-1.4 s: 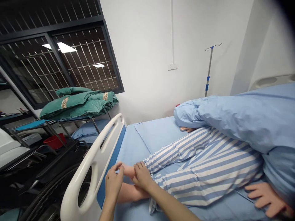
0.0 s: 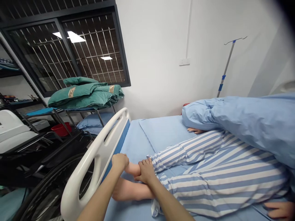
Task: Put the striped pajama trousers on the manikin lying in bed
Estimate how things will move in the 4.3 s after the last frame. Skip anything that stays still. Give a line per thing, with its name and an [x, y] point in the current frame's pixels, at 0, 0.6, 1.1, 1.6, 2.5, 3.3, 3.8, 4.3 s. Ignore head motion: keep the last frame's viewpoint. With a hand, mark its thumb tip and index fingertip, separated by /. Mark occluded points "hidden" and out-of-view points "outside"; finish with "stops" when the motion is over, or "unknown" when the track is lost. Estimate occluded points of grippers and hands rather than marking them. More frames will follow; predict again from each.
left hand: [125, 160]/[125, 159] [126, 167]/[126, 166] [132, 163]/[131, 165] [128, 164]/[127, 164] [129, 165]/[129, 166] [125, 160]/[124, 159] [126, 165]/[126, 163] [128, 163]/[128, 164]

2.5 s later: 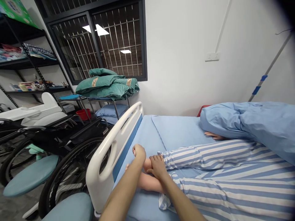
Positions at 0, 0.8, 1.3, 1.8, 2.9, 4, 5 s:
left hand: [141, 156]/[141, 157] [139, 150]/[137, 149] [138, 155]/[138, 153] [141, 154]/[140, 154] [138, 152]/[137, 152] [138, 152]/[135, 151] [143, 154]/[141, 155]

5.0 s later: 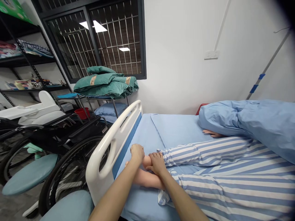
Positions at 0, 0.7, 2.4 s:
left hand: [142, 152]/[140, 152] [139, 149]/[137, 150] [137, 156]/[136, 147]

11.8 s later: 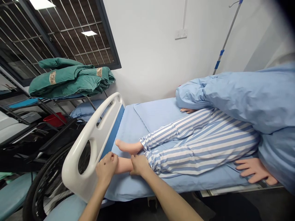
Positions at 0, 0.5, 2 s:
right hand: [131, 174]/[133, 159] [131, 174]/[133, 159] [128, 163]/[129, 150]

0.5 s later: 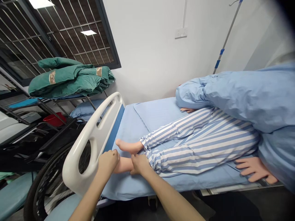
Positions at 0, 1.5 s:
right hand: [131, 174]/[133, 159] [129, 163]/[129, 150]

